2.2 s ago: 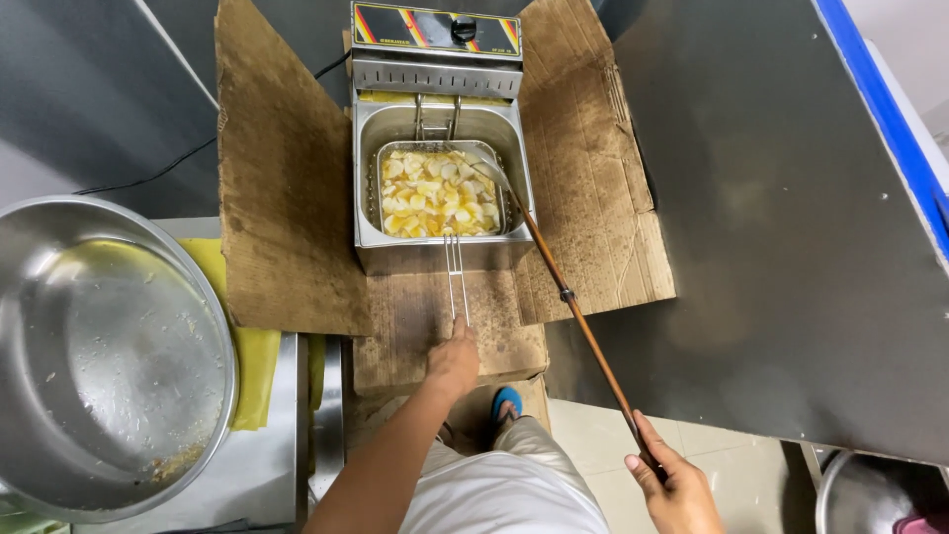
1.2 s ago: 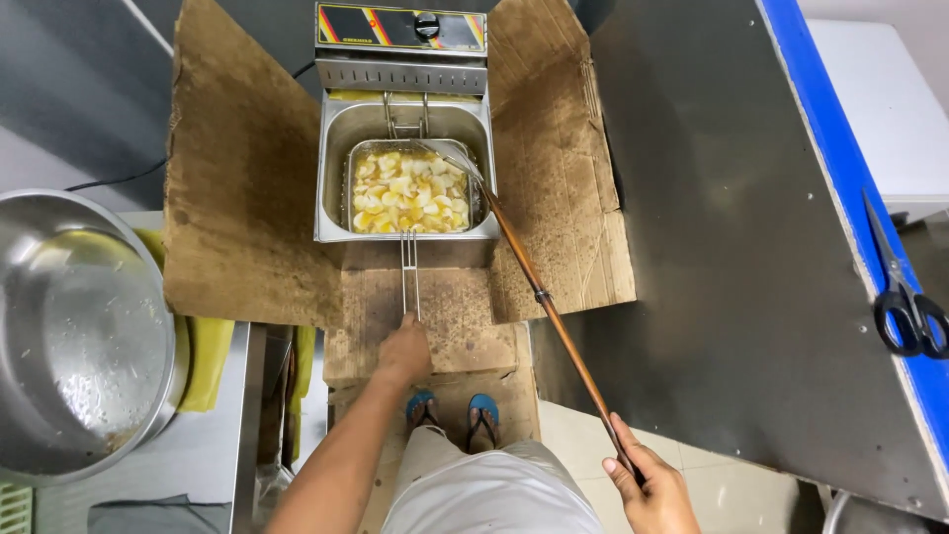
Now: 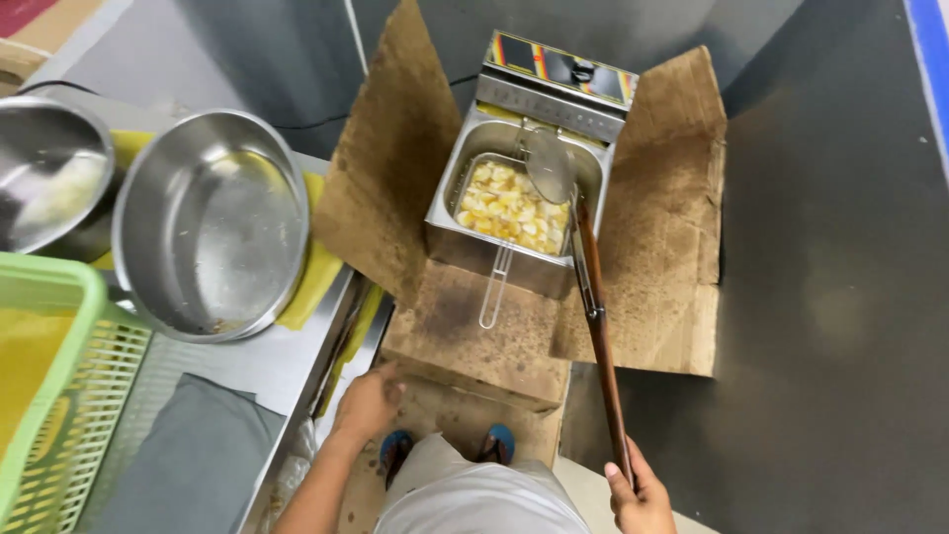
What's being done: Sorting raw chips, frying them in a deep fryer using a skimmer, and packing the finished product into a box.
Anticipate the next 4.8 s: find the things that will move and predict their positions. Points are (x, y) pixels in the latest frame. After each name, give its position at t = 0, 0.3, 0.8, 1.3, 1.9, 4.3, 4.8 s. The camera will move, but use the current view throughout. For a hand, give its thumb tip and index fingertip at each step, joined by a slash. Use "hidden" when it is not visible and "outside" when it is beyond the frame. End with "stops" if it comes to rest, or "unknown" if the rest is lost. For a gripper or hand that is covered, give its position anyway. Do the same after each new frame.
wire skimmer with wooden handle: (595, 311) (509, 270) (149, 260) (117, 289) (72, 307) (16, 434) (16, 434)
green plastic basket with yellow paper: (30, 378) (30, 378) (30, 378) (30, 378) outside outside outside
left hand: (399, 387)/(398, 367) (256, 410)/(255, 419) (205, 453)/(211, 480) (176, 459)/(189, 462) outside unknown
right hand: (609, 466)/(624, 433) (555, 448)/(565, 401) (311, 384)/(312, 339) (296, 382)/(305, 331) (344, 393)/(363, 352) outside outside

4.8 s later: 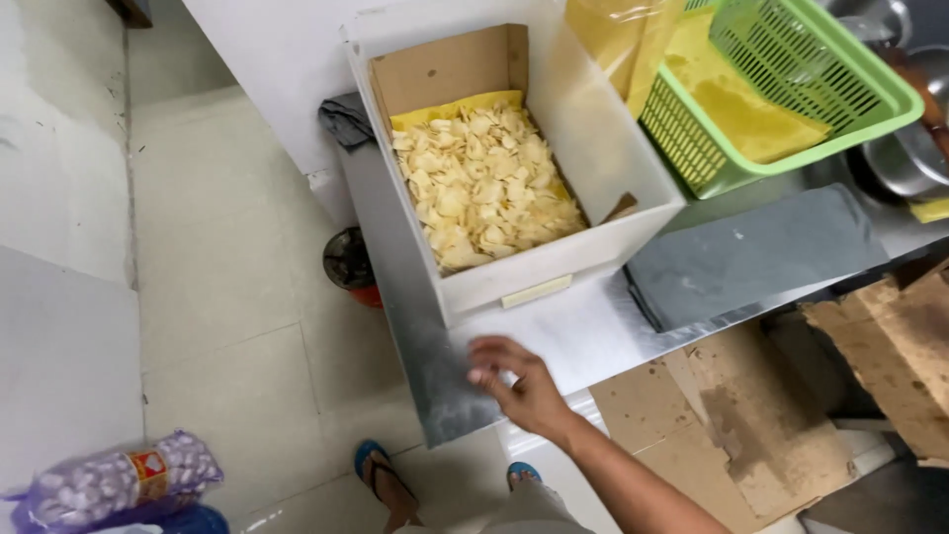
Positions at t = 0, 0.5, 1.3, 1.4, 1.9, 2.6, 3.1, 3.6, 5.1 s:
translucent plastic bin lined with cardboard: (489, 171) (468, 165) (461, 148) (463, 141) (480, 180) stops
handful of chips: hidden hidden hidden hidden hidden (522, 163) (519, 164) (530, 144) outside
right hand: (473, 375)/(467, 364) (415, 246)/(428, 247) (409, 236)/(444, 273) (417, 224)/(442, 257) (539, 189)/(569, 196) (515, 156)/(557, 181) (486, 174)/(545, 169) (494, 144)/(548, 147) outside

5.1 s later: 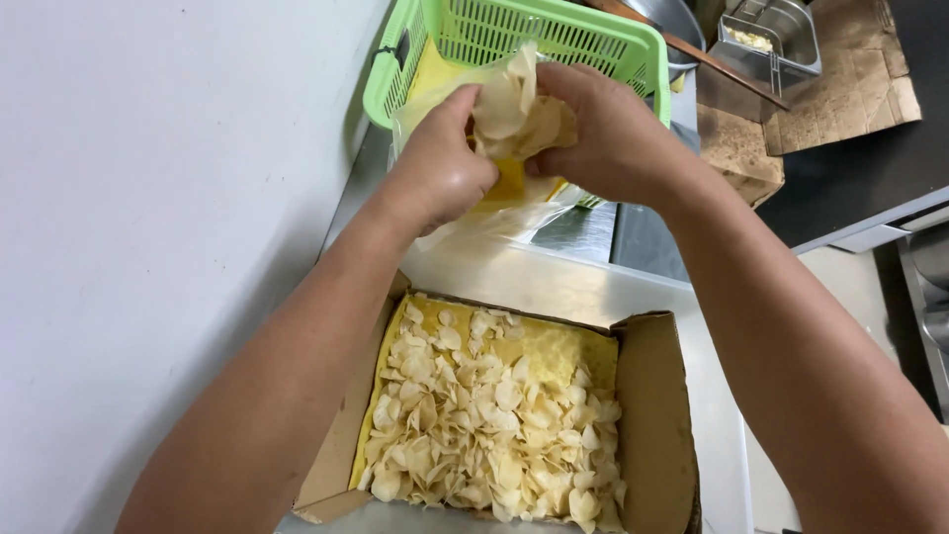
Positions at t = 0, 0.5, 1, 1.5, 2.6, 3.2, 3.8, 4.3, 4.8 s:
clear plastic bag lined with yellow paper: (504, 185) (515, 157) (583, 174) (574, 160) (575, 193) stops
handful of chips: hidden hidden hidden hidden (512, 393) (511, 374) (513, 356) (506, 345) (610, 310)
left hand: (480, 175)/(507, 97) (478, 131)/(477, 54) (541, 54)/(549, 73) (549, 204)/(581, 111) (489, 432)/(498, 362) (499, 417)/(491, 343) (510, 392)/(496, 330) (514, 380)/(501, 327) (585, 355)/(610, 260)
right hand: (540, 172)/(524, 111) (506, 224)/(503, 172) (658, 224)/(631, 219) (602, 224)/(587, 129) (528, 437)/(533, 368) (524, 408)/(541, 348) (510, 401)/(520, 343) (498, 383)/(509, 327) (600, 352)/(621, 262)

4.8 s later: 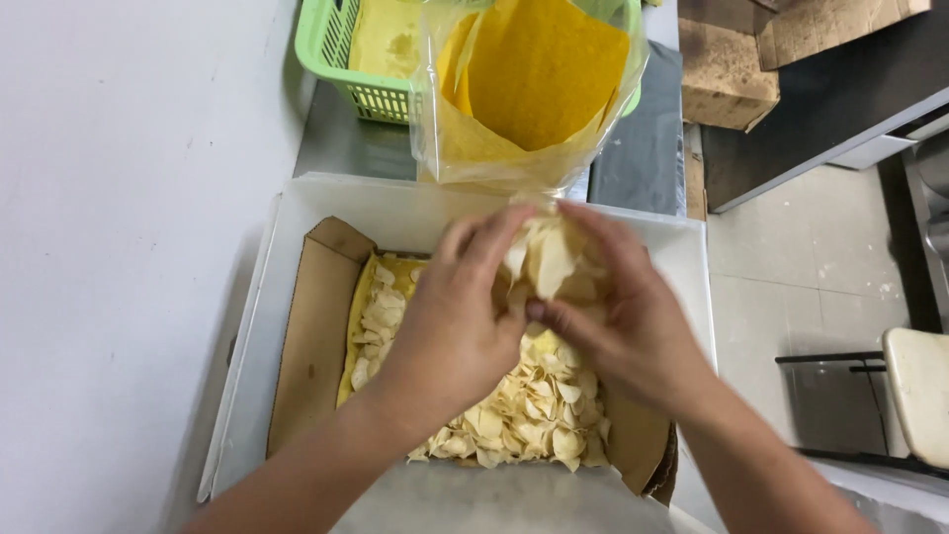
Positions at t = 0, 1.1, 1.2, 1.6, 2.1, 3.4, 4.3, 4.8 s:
handful of chips: hidden hidden hidden (493, 375) (486, 346) (538, 278) hidden hidden
left hand: (524, 311)/(541, 205) (468, 340)/(469, 315) (458, 364)/(452, 327) (475, 420)/(469, 337) (474, 379)/(458, 323) (498, 315)/(507, 246) (488, 91)/outside (459, 279)/(469, 265)
right hand: (536, 307)/(555, 206) (545, 318)/(541, 302) (545, 340)/(551, 324) (526, 344)/(536, 354) (496, 357)/(517, 334) (536, 360)/(570, 236) (607, 75)/outside (553, 285)/(546, 278)

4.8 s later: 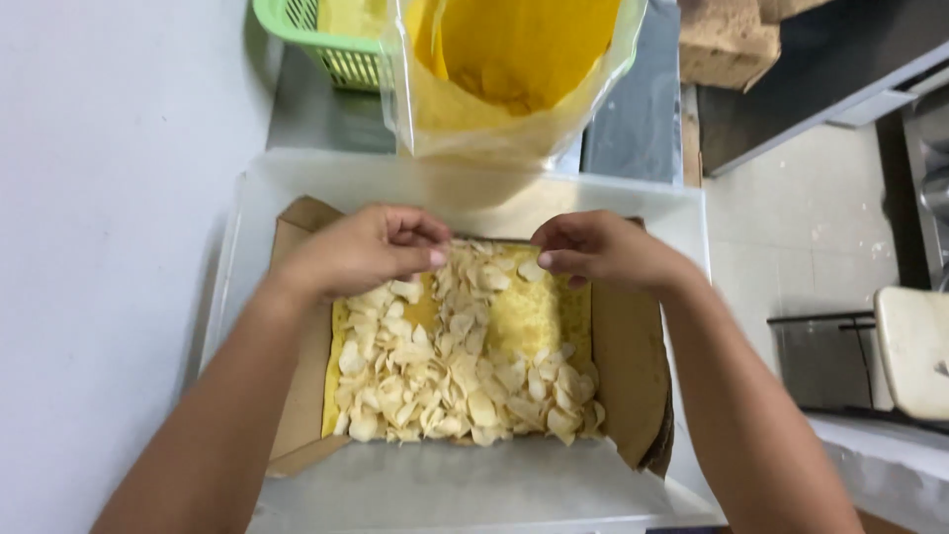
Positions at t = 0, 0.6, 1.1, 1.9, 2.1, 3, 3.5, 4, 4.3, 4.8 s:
handful of chips: hidden (476, 370) (475, 370) (469, 272) (464, 271) (463, 259) (488, 268) outside outside hidden
left hand: (441, 260)/(452, 244) (433, 380)/(419, 329) (450, 405)/(439, 324) (458, 308)/(416, 237) (462, 307)/(423, 233) (466, 297)/(450, 244) (487, 327)/(467, 227) (550, 53)/outside (521, 24)/outside (468, 87)/(505, 33)
right hand: (543, 261)/(536, 254) (525, 358)/(543, 348) (484, 384)/(510, 354) (485, 301)/(520, 246) (468, 309)/(504, 245) (456, 284)/(485, 240) (487, 312)/(517, 232) (537, 42)/outside outside (549, 157)/(538, 153)

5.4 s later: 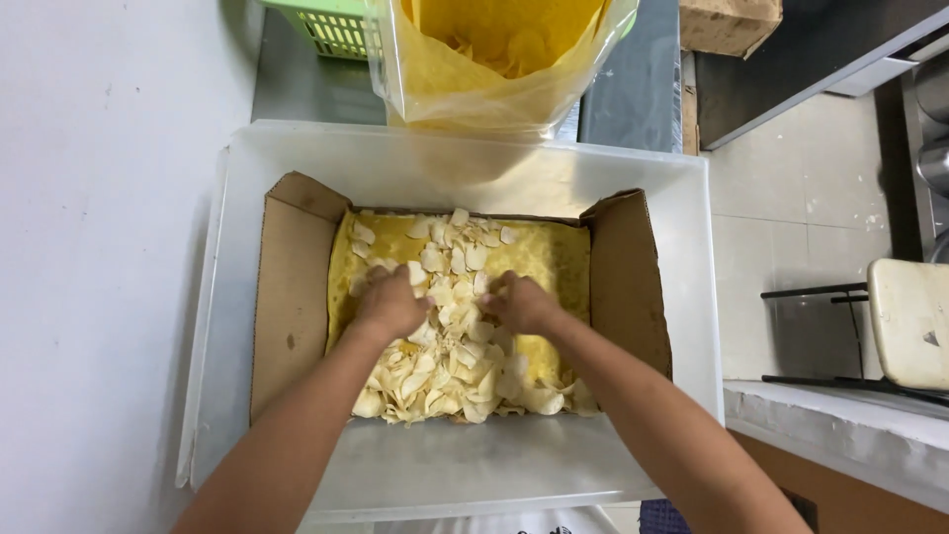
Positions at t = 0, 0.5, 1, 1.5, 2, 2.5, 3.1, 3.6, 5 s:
handful of chips: hidden hidden (452, 356) (452, 309) (438, 265) (439, 260) (501, 142) outside outside
left hand: (432, 306)/(408, 277) (411, 325)/(375, 316) (415, 325)/(396, 342) (432, 283)/(407, 296) (446, 281)/(384, 256) (447, 267)/(412, 246) (521, 194)/(448, 68) outside (422, 288)/(425, 276)
right hand: (478, 312)/(490, 293) (498, 355)/(512, 366) (490, 326)/(509, 340) (478, 294)/(503, 294) (437, 302)/(476, 247) (441, 301)/(454, 245) (533, 213)/(546, 76) outside (493, 289)/(480, 270)

